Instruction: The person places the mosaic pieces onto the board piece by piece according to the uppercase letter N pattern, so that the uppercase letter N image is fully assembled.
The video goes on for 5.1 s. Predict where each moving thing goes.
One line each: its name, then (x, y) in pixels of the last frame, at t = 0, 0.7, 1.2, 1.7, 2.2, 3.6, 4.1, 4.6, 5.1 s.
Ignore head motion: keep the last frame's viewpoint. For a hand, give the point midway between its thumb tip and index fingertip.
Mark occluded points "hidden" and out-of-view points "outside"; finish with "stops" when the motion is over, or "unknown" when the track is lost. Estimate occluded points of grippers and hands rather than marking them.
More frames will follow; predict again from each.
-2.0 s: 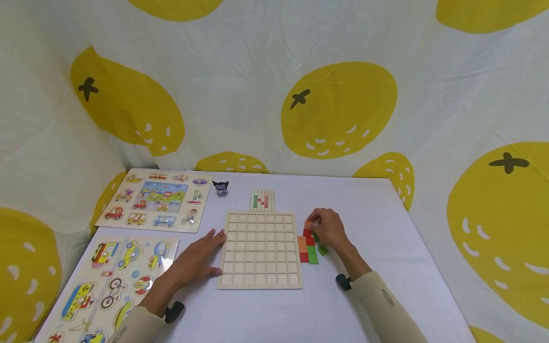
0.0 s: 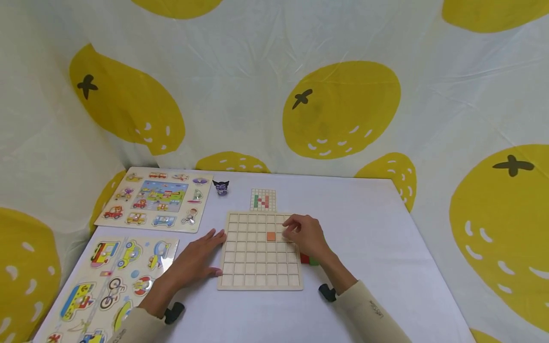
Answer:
orange square tile: hidden hidden (305, 242) (305, 241) (283, 246) (271, 247) stops
orange square tile: (304, 251) (304, 251) (304, 251) (304, 251) (304, 251) (304, 251) (306, 254) (302, 251) (279, 256)
right hand: (289, 231) (305, 239) (308, 244) (308, 241) (290, 245) (306, 249) (310, 254) (307, 251) (286, 256)

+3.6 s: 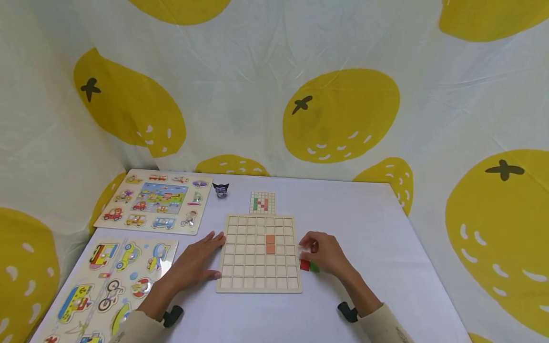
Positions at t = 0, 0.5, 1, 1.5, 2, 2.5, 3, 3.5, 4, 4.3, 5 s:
orange square tile: (305, 256) (305, 256) (301, 253) (278, 258) (270, 259) stops
red square tile: (305, 265) (305, 265) (305, 265) hidden hidden hidden (305, 265) (305, 264) (281, 269) (272, 270) (271, 271)
right hand: (305, 252) (309, 257) (306, 253) (285, 258) (277, 259) (294, 255) (309, 267) (310, 265) (289, 268) (280, 270) (296, 252)

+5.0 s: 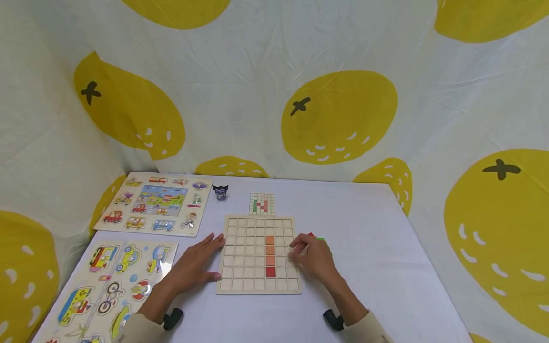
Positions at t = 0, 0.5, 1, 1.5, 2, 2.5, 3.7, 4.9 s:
red square tile: (311, 234) (310, 237) (307, 241) (295, 244) (271, 261) (261, 260) stops
red square tile: (315, 252) (315, 252) (315, 252) (315, 252) (315, 252) (315, 252) (315, 252) (283, 258)
right hand: (296, 253) (317, 239) (314, 241) (304, 244) (279, 261) (268, 260) (320, 255) (290, 257)

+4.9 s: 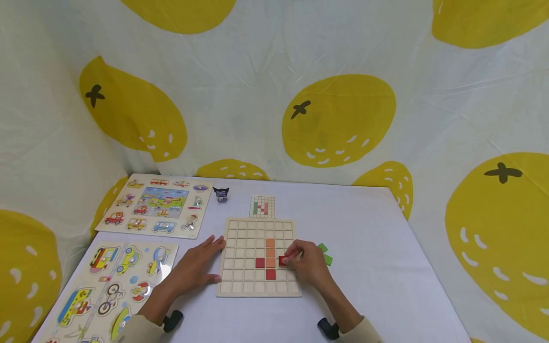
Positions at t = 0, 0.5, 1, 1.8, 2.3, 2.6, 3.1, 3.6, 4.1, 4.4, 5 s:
red square tile: (283, 260) (260, 259) (255, 257) (250, 253) stops
green square tile: (323, 248) (323, 248) (323, 248) (323, 248) (323, 248) (321, 248) (310, 248) (288, 244) (254, 253) (248, 248) (241, 243)
right hand: (290, 260) (267, 260) (260, 255) (260, 251) (316, 245) (329, 250) (319, 249) (293, 244) (259, 253) (254, 249) (247, 242)

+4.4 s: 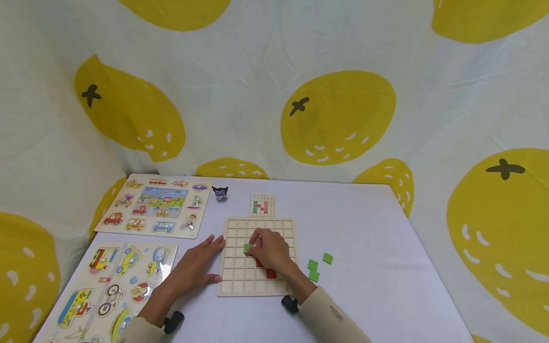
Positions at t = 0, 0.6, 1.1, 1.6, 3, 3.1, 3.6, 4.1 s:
green square tile: (312, 265) (312, 265) (312, 265) (312, 265) (268, 259) (263, 256) (247, 253) (239, 251)
right hand: (254, 248) (247, 242) (254, 244) (307, 262) (276, 258) (272, 256) (255, 252) (245, 252)

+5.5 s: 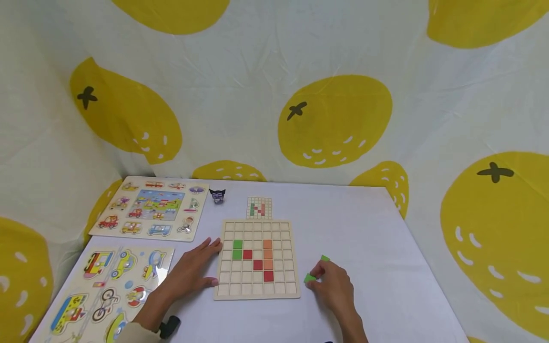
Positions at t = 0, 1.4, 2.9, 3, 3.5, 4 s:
green square tile: (310, 279) (240, 265) stops
right hand: (316, 283) (248, 267) (245, 264) (254, 260) (327, 259) (325, 262)

